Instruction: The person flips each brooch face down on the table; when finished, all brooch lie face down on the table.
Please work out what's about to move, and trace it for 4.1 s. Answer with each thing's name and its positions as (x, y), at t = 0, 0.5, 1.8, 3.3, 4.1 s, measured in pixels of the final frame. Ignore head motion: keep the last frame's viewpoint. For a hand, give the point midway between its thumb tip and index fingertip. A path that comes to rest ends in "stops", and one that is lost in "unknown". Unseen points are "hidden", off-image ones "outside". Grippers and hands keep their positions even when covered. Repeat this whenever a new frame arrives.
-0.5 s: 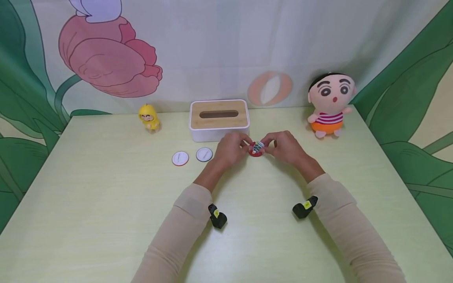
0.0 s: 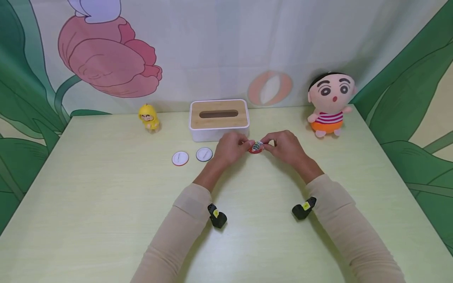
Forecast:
round red brooch with blue-and-white design: (256, 147) (259, 149) (258, 153) (233, 154) (233, 154)
left hand: (250, 145) (252, 150) (252, 155) (271, 147) (275, 149)
right hand: (259, 145) (259, 149) (259, 153) (282, 143) (280, 148)

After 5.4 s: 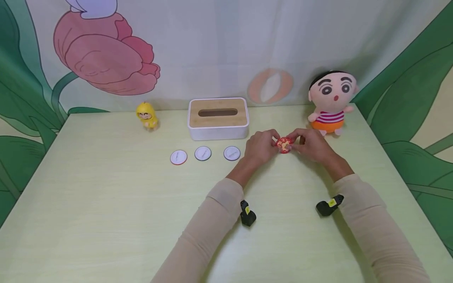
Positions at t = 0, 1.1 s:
left hand: (275, 143) (279, 151)

